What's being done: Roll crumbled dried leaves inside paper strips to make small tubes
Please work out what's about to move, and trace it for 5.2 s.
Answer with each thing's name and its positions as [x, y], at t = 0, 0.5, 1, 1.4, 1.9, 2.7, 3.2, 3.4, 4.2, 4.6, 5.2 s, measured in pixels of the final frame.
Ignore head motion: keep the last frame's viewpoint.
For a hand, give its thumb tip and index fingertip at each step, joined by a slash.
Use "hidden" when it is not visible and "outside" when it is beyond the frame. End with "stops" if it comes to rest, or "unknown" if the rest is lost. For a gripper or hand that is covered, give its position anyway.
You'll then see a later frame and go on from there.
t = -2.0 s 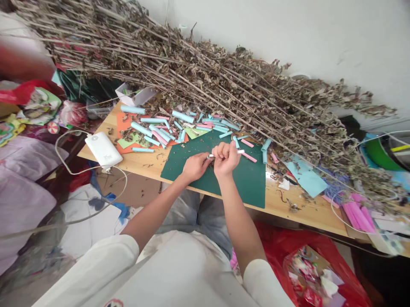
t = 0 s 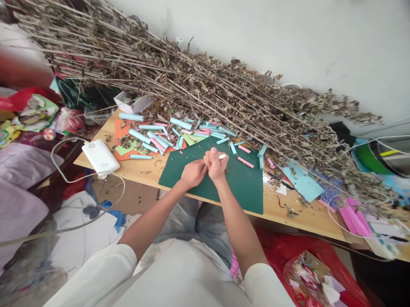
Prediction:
thin white stick: [224, 158] [227, 155] [219, 158] [221, 157] [211, 160] [235, 150] [231, 154] [218, 161] [209, 163] [219, 155] [211, 164]

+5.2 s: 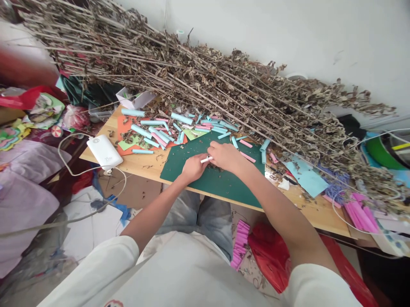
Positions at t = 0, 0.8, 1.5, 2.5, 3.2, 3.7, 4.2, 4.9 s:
thin white stick: [211, 158] [219, 154] [217, 151] [236, 161] stops
right hand: [212, 155]/[213, 154] [237, 142]/[224, 158] [232, 136]/[222, 154] [234, 155]/[232, 152] [228, 159]/[223, 158] [219, 160]/[216, 159] [217, 161]/[211, 161] [217, 161]/[214, 155]

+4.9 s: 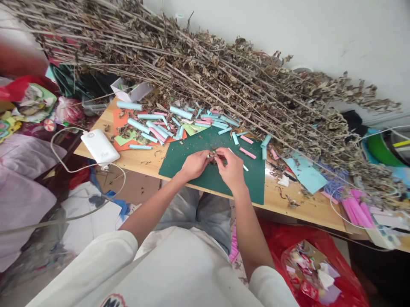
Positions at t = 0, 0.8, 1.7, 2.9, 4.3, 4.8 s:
small light blue paper tube: [209, 156] [208, 156] [209, 157] [202, 152] [203, 155] [205, 156]
left hand: [212, 158]/[210, 159] [211, 158]/[211, 159] [211, 158]/[211, 159] [206, 151]/[205, 152] [210, 154]/[207, 158] [210, 156]/[209, 159]
right hand: [217, 158]/[214, 151] [215, 160]/[209, 155] [219, 158]/[217, 155] [242, 159]/[240, 155] [212, 158]/[211, 154] [213, 159]/[211, 157]

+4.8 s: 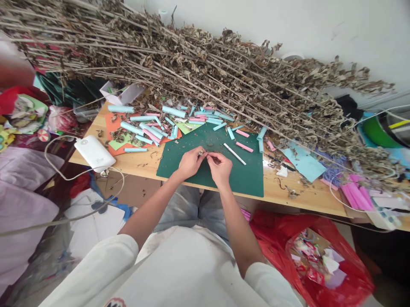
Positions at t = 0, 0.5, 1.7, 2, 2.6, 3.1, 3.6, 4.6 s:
right hand: [209, 156]/[207, 155] [211, 156]/[208, 155] [201, 156]/[201, 148] [205, 155]/[203, 154] [207, 156]/[207, 154] [205, 155]/[205, 148] [207, 157]/[203, 155] [207, 154]/[205, 154]

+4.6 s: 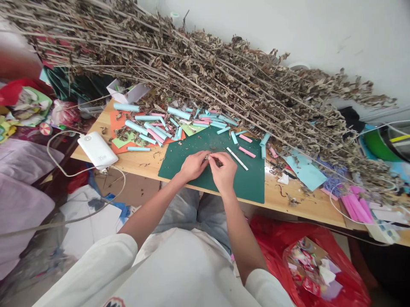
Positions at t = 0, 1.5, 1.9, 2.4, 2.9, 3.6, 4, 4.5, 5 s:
thin white stick: [237, 159] [237, 159] [237, 159] [237, 159] [237, 159] [240, 155] [228, 148] [227, 150] [217, 153]
right hand: [211, 157]/[209, 157] [208, 156]/[206, 154] [207, 155]/[206, 154] [205, 156]/[205, 153] [209, 159]/[204, 158] [237, 153]/[235, 147] [255, 133]/[236, 151] [253, 134]/[235, 153] [237, 137]/[227, 157]

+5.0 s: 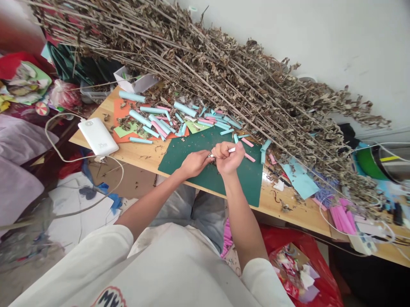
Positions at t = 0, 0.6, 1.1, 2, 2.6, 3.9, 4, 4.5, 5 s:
thin white stick: [223, 153] [236, 152] [224, 153] [223, 153] [232, 150] [234, 147] [220, 150] [232, 148] [234, 147]
right hand: [244, 139]/[230, 158] [260, 139]/[239, 156] [243, 142]/[230, 159] [243, 140]/[229, 157] [250, 137]/[234, 156] [251, 129]/[234, 152] [249, 129]/[233, 152] [250, 131]/[233, 154] [250, 133]/[233, 154]

